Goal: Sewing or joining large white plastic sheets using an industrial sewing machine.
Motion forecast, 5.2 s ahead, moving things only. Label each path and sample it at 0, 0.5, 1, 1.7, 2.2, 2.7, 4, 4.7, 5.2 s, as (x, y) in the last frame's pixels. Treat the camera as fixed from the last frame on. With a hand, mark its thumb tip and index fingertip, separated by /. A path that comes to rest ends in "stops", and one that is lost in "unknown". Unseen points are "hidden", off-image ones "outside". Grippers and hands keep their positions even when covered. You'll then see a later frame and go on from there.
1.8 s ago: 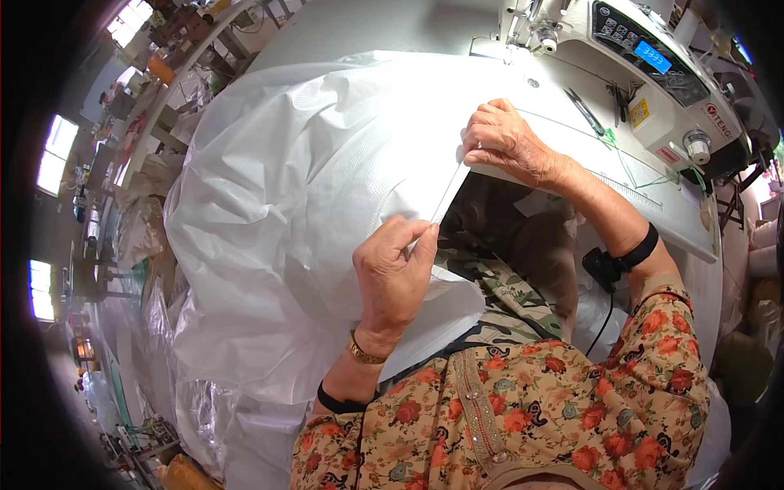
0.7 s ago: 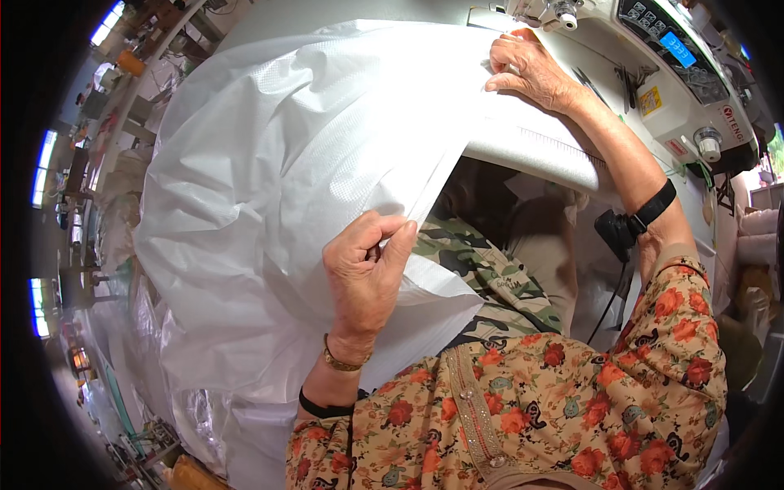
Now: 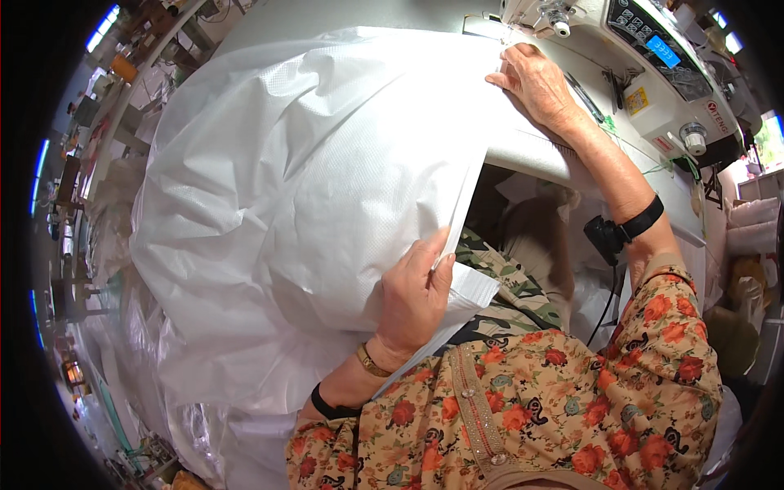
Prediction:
large white plastic sheet: (316, 198) (314, 205) (314, 199) (333, 176) (331, 154) (296, 148) (331, 174) (336, 158) (347, 165)
left hand: (449, 254)/(448, 231) (461, 246)/(453, 225) (459, 255)/(463, 229) (469, 226)/(476, 214) (492, 151)/(482, 155) (478, 94)/(474, 85) (222, 373)/(216, 346) (153, 282)/(163, 296) (181, 255)/(178, 266)
right hand: (489, 78)/(511, 68) (492, 79)/(511, 78) (491, 80)/(507, 76) (490, 81)/(504, 74) (490, 81)/(495, 75) (487, 76)/(487, 71) (388, 225)/(358, 224) (387, 237)/(354, 226) (455, 308)/(451, 327)

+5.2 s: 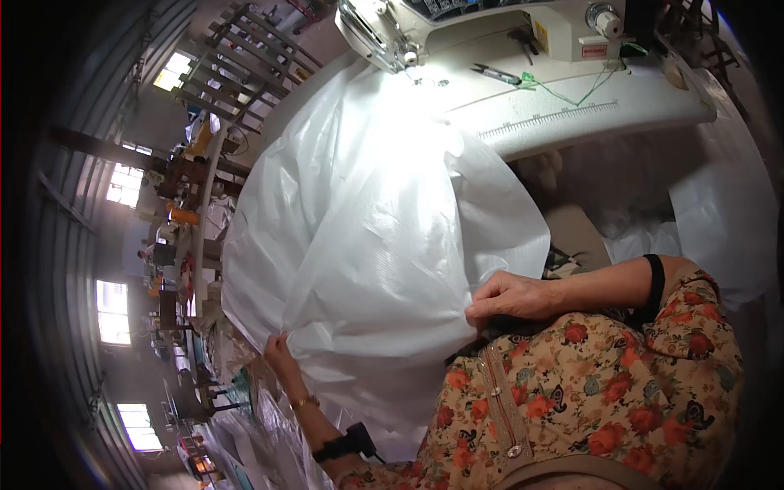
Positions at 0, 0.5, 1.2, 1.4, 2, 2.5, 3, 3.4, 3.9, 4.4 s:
large white plastic sheet: (368, 233) (369, 241) (361, 248) (359, 251) (350, 257) (350, 262) stops
left hand: (281, 334)/(281, 342) (456, 305)/(444, 278) (421, 272)/(426, 262) (427, 273)/(417, 253) (427, 267)/(425, 256) (439, 252)/(439, 246) (450, 242)/(451, 248) (451, 228)/(457, 242) (445, 225)/(454, 239) (446, 223)/(451, 242)
right hand: (469, 312)/(479, 330) (450, 351)/(454, 341) (453, 234)/(457, 217) (457, 263)/(473, 251) (465, 250)/(475, 237) (467, 240)/(482, 225) (478, 226)/(480, 221) (475, 224)/(467, 220) (465, 243)/(451, 235) (475, 255)/(459, 249)

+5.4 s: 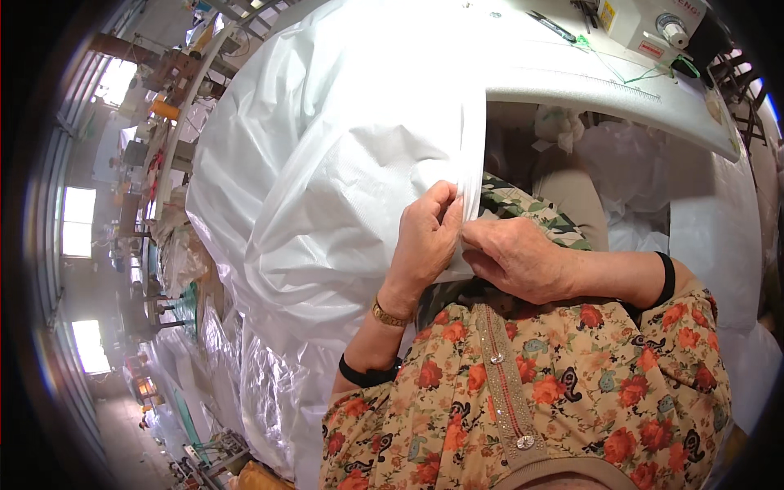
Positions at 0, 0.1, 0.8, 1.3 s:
large white plastic sheet: (337, 165) (336, 168) (335, 111) (318, 182)
left hand: (459, 198)/(460, 204) (456, 199)/(460, 205) (421, 166)/(416, 169) (430, 219)/(430, 211)
right hand: (469, 259)/(476, 247) (461, 272)/(470, 259) (359, 185)/(351, 182) (459, 181)/(455, 170)

